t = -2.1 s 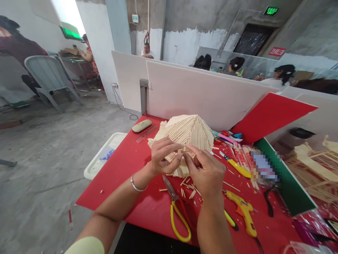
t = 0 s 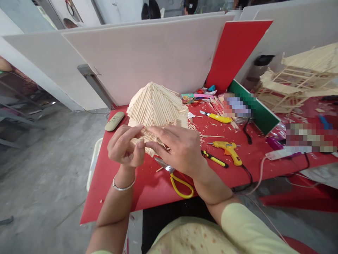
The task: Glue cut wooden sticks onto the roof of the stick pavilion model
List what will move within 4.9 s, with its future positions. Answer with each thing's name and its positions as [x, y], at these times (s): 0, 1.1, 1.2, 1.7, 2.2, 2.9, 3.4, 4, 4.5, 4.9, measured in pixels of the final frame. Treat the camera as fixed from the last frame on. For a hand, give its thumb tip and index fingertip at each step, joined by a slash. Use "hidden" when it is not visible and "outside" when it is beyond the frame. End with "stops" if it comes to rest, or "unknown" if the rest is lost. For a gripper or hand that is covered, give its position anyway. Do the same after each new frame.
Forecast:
short wooden stick: [146, 131] [147, 129] [147, 129] [159, 127] [159, 127] [158, 127] [157, 126] stops
left hand: [143, 139]/[143, 128] [137, 133]/[141, 127] [137, 132]/[140, 126] [139, 131]/[142, 126] [154, 136]/[151, 126] [151, 132]/[150, 128] [149, 130]/[150, 126] [148, 130]/[151, 125] [149, 130]/[151, 126] [149, 130]/[152, 128]
right hand: [148, 145]/[147, 128] [150, 141]/[150, 128] [150, 139]/[150, 126] [168, 125]/[163, 117] [165, 127]/[161, 119] [166, 127]/[162, 119] [164, 127]/[159, 120] [162, 128]/[157, 121] [159, 129]/[156, 122] [157, 129]/[154, 122]

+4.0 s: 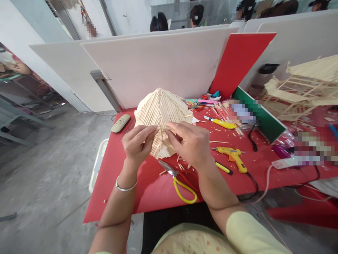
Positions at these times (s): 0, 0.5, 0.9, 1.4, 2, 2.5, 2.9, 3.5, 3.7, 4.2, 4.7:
right hand: [169, 131]/[164, 124] [166, 132]/[162, 125] [164, 132]/[161, 126] stops

